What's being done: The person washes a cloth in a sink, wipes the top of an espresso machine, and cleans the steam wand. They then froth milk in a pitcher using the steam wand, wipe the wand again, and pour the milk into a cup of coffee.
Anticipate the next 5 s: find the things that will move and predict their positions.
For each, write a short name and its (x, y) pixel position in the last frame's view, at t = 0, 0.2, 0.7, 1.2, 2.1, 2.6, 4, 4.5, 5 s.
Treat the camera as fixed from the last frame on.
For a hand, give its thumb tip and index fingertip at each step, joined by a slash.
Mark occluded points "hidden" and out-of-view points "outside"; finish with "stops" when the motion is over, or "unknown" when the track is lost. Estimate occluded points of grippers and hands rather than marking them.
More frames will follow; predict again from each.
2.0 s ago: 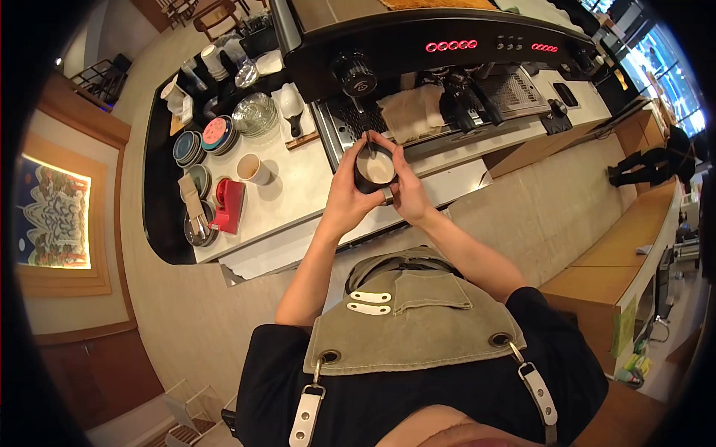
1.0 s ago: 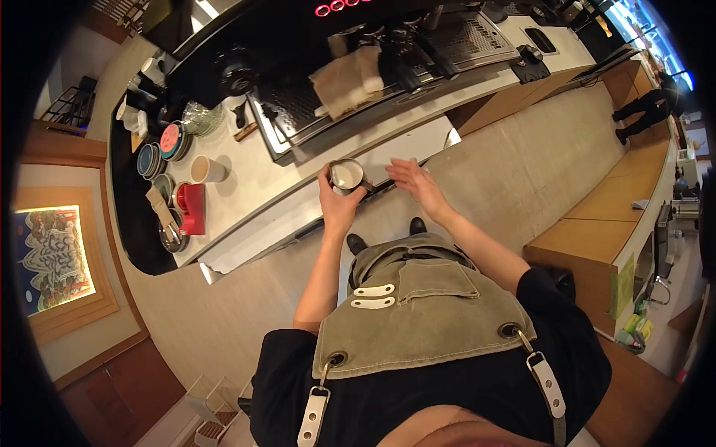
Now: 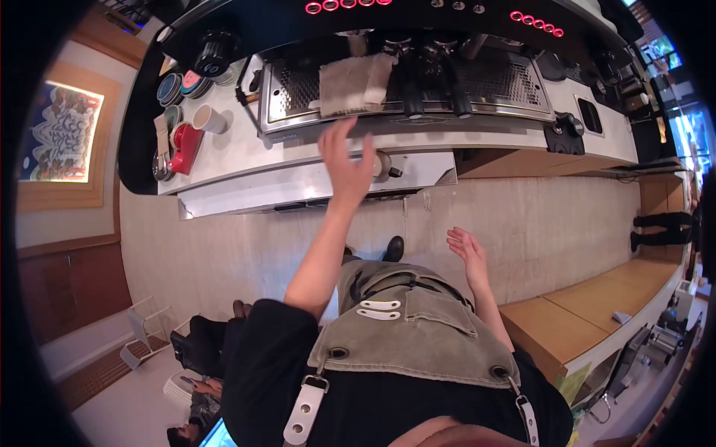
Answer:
white cleaning cloth: (355, 84) (354, 77) (358, 174) (267, 109) (272, 120) (289, 167) (429, 235) (408, 150) (307, 88)
metal steam wand: (251, 114) (251, 114) (251, 114) (244, 91) (249, 83) (263, 112) (303, 63) (303, 63) (273, 69)
left hand: (371, 143)/(351, 121) (375, 89)/(360, 75) (369, 211)/(366, 191) (233, 95)/(235, 100) (236, 94)/(240, 101) (243, 97)/(243, 100) (212, 66)/(222, 45) (227, 64)/(209, 49) (200, 114)/(192, 104)
right hand: (466, 234)/(453, 230) (444, 221)/(437, 212) (383, 180)/(365, 169) (244, 129)/(253, 109) (257, 116)/(257, 116) (279, 145)/(266, 153) (471, 224)/(433, 206) (429, 153)/(411, 132) (296, 88)/(296, 80)

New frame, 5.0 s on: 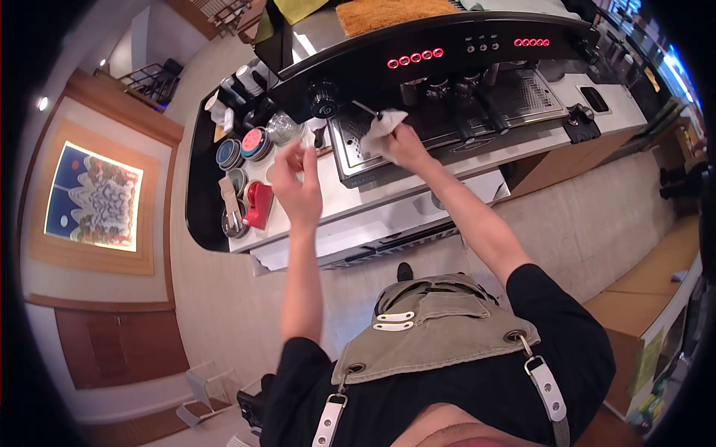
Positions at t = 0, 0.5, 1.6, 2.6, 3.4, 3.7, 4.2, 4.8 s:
white cleaning cloth: (380, 133) (395, 181) (506, 241) (400, 188) (370, 175) (383, 166) (362, 135) (358, 139)
metal steam wand: (371, 112) (367, 132) (387, 90) hidden hidden hidden hidden hidden
left hand: (315, 149)/(305, 141) (356, 128)/(361, 126) (385, 80)/(380, 74) (371, 179)/(372, 174) (331, 183)/(326, 177) (341, 159)/(343, 166) (336, 129)/(339, 128) (429, 208)/(426, 192)
right hand: (378, 131)/(374, 125) (395, 162)/(383, 163) (551, 231)/(515, 214) (444, 160)/(419, 163) (397, 169)/(399, 158) (391, 145)/(395, 147) (390, 223)/(389, 204) (448, 208)/(455, 178)

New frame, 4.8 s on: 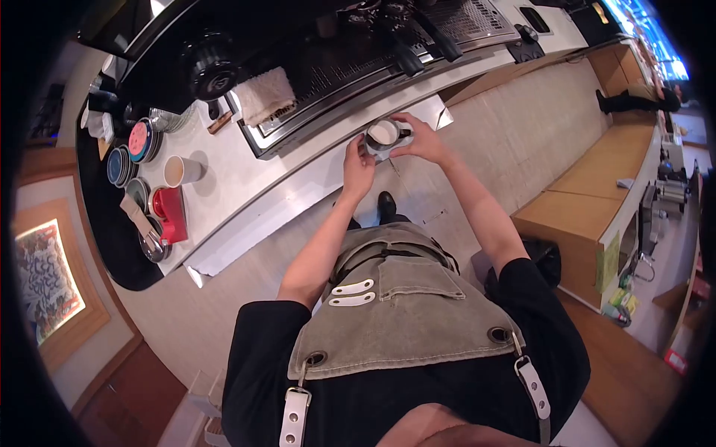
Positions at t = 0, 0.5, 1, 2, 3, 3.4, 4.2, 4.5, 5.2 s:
black metal milk pitcher: (383, 135) (380, 134) (373, 139) (385, 136) (385, 138) (381, 140) (367, 145) (367, 144) (365, 149)
white cleaning cloth: (265, 96) (265, 96) (264, 96) (254, 107) stops
white paper coffee cup: (182, 171) (182, 171) (182, 171) (182, 171) (192, 172) (202, 171) (234, 205) (246, 217) (244, 214)
left hand: (369, 156)/(361, 138) (270, 90)/(256, 74) (264, 83)/(245, 81) (306, 271)/(310, 272) (212, 164)/(188, 171) (222, 163)/(196, 174) (253, 193)/(225, 197) (266, 207)/(237, 208) (263, 223)/(231, 205)
right hand: (394, 152)/(395, 116) (388, 149)/(388, 116) (385, 153)/(383, 120) (437, 241)/(434, 237) (396, 152)/(393, 131) (394, 146)/(393, 137) (386, 150)/(389, 142) stops

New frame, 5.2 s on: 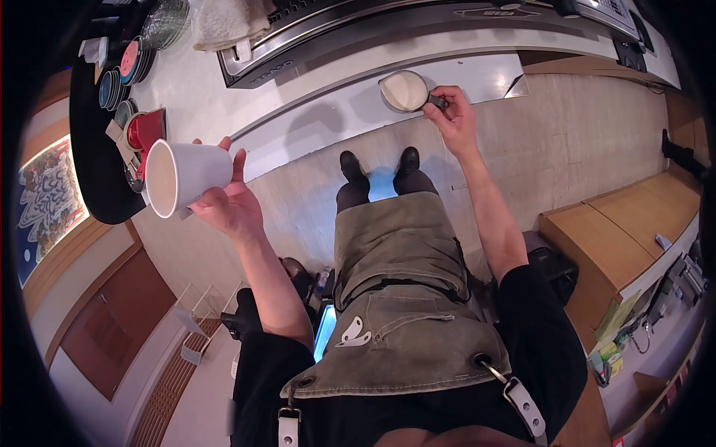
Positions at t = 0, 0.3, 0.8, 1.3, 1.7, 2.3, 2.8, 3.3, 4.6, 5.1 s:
black metal milk pitcher: (405, 92) (405, 88) (432, 86) (513, 88) (554, 127) (537, 158) (543, 165) (530, 159) (540, 165) (540, 170)
white paper coffee cup: (186, 177) (185, 182) (224, 149) (230, 212) (195, 184) (201, 114) (203, 106) (209, 106) (202, 101) (209, 101)
left hand: (207, 194)/(184, 154) (220, 193)/(180, 151) (243, 198)/(190, 149) (213, 291)/(130, 234) (189, 249)/(141, 206) (205, 129)/(181, 128) (207, 123)/(181, 121) (215, 118)/(189, 118) (210, 112)/(182, 115) (218, 111)/(189, 114)
right hand: (424, 107)/(431, 93) (420, 105)/(428, 93) (447, 120)/(461, 103) (578, 391)/(658, 279) (578, 423)/(654, 380) (557, 341)/(598, 291) (570, 328)/(605, 273) (551, 324)/(596, 262) (571, 345)/(611, 261) (567, 334)/(605, 268)

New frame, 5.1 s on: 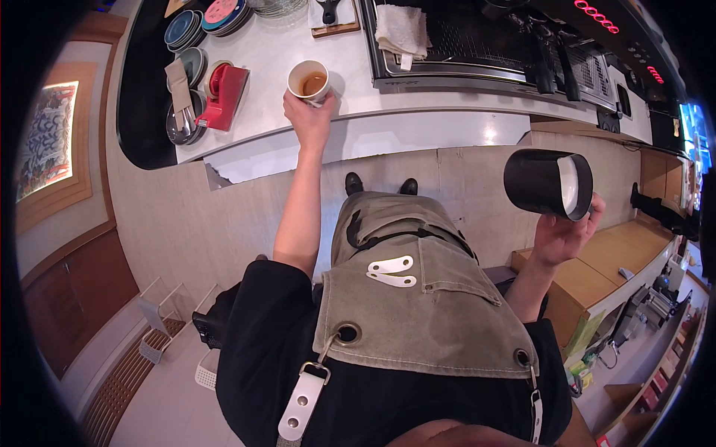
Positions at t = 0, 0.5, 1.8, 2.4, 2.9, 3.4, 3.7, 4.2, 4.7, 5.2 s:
black metal milk pitcher: (547, 184) (534, 180) (529, 169) (553, 179) (573, 207) (578, 210) (552, 214) (520, 212) (510, 212) (516, 220)
white paper coffee cup: (309, 82) (309, 93) (384, 145) (420, 170) (419, 199) (414, 201) (411, 197) (409, 188) (407, 191) (404, 177)
left hand: (332, 93)/(300, 83) (335, 110)/(301, 89) (366, 197)/(319, 118) (388, 216)/(349, 136) (387, 238)/(357, 161) (373, 242)/(362, 147) (372, 238)/(364, 143) (371, 228)/(366, 141) (371, 228)/(369, 143) (366, 219)/(362, 131)
right hand: (584, 218)/(590, 196) (567, 207)/(574, 187) (577, 204)/(582, 164) (605, 230)/(607, 186) (623, 258)/(631, 205) (619, 269)/(635, 214) (598, 262)/(613, 208) (567, 243)/(590, 210) (559, 248)/(582, 197) (562, 267)/(590, 204)

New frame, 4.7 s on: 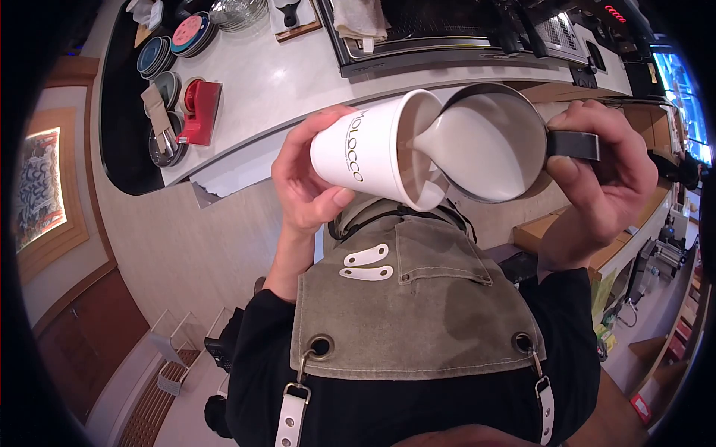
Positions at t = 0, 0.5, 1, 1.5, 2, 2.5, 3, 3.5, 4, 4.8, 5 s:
black metal milk pitcher: (488, 143) (493, 144) (499, 133) (508, 109) (508, 93) (500, 95) (495, 99) (559, 76) (499, 105) (481, 106) (473, 99)
white paper coffee cup: (380, 150) (374, 137) (373, 130) (379, 128) (382, 129) (379, 124) (374, 112) (380, 113) (377, 115) (375, 114) (371, 112)
left hand: (350, 194)/(334, 112) (342, 184)/(326, 102) (339, 176)/(325, 98) (343, 173)/(327, 94) (347, 173)/(330, 91) (344, 168)/(329, 86) (342, 160)/(322, 80) stops
right hand: (549, 167)/(559, 114) (557, 179)/(568, 112) (559, 164)/(569, 97) (575, 137)/(586, 77) (576, 123)/(589, 69) (561, 124)/(572, 68) (560, 119)/(567, 71) (642, 110)/(632, 57) (560, 116)/(567, 80) (540, 132)/(542, 80) (538, 119)/(543, 65)

